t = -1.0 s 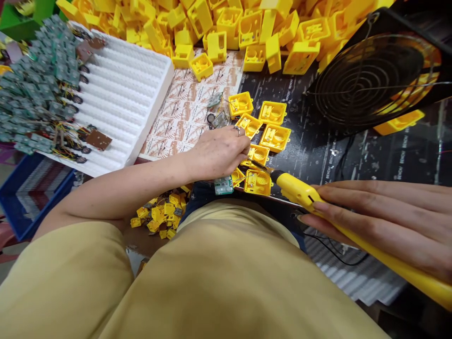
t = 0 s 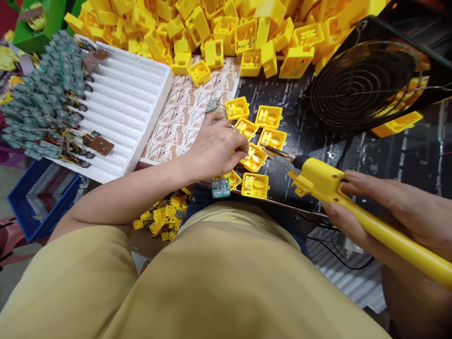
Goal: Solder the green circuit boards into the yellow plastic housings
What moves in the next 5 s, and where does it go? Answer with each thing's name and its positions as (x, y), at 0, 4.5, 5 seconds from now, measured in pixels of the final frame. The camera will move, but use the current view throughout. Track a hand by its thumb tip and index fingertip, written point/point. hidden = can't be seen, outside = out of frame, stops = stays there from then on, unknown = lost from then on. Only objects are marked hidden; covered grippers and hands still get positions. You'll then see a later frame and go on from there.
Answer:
left hand: (241, 151)/(242, 157) (241, 146)/(250, 141) (24, 90)/(54, 96)

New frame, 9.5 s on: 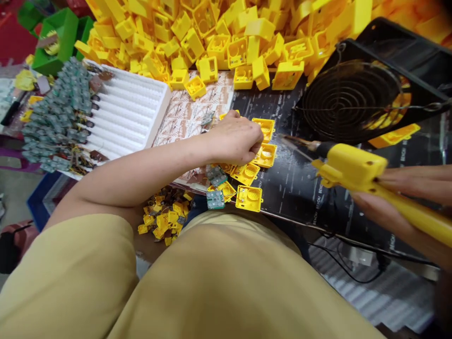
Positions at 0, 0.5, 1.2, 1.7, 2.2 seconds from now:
yellow soldering gun: hidden hidden (259, 76) (430, 89) (336, 118)
brown-backed circuit board with wires: (97, 156) (97, 156) (210, 148) (271, 148) (253, 157)
left hand: (249, 150)/(250, 156) (159, 147)/(174, 144) (211, 151)/(209, 146) (247, 138)/(255, 145) (259, 139)/(257, 142)

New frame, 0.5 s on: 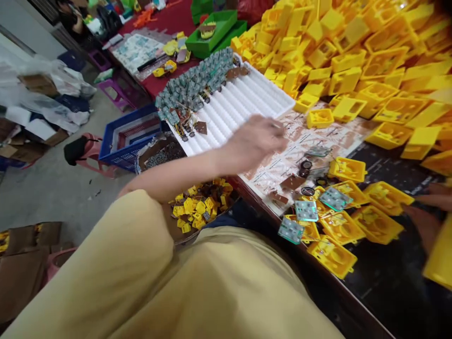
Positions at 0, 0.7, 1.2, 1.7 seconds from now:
brown-backed circuit board with wires: (201, 127) (379, 187) outside outside
left hand: (271, 147)/(278, 151) (364, 187)/(354, 180) (408, 198)/(399, 209) outside/(442, 213)

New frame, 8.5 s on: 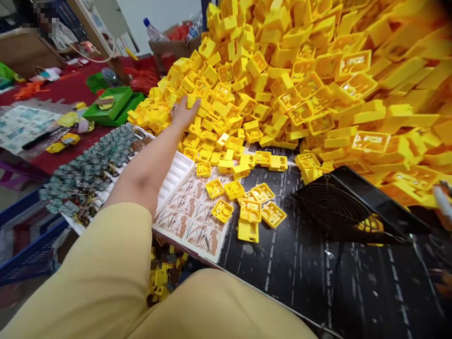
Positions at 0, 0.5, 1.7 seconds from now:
left hand: (201, 101)/(204, 94) (244, 143)/(238, 131) (226, 262)/(227, 227)

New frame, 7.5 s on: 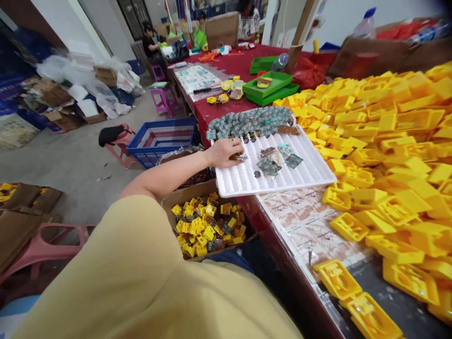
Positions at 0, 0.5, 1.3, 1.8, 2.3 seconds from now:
yellow soldering gun: hidden hidden (430, 290) outside outside
green circuit board with wires: hidden (258, 100) (323, 236) (337, 238) (376, 278)
left hand: (242, 162)/(240, 156) (273, 101)/(267, 109) (348, 253)/(332, 238) (307, 215)/(304, 210) (342, 241)/(335, 239)

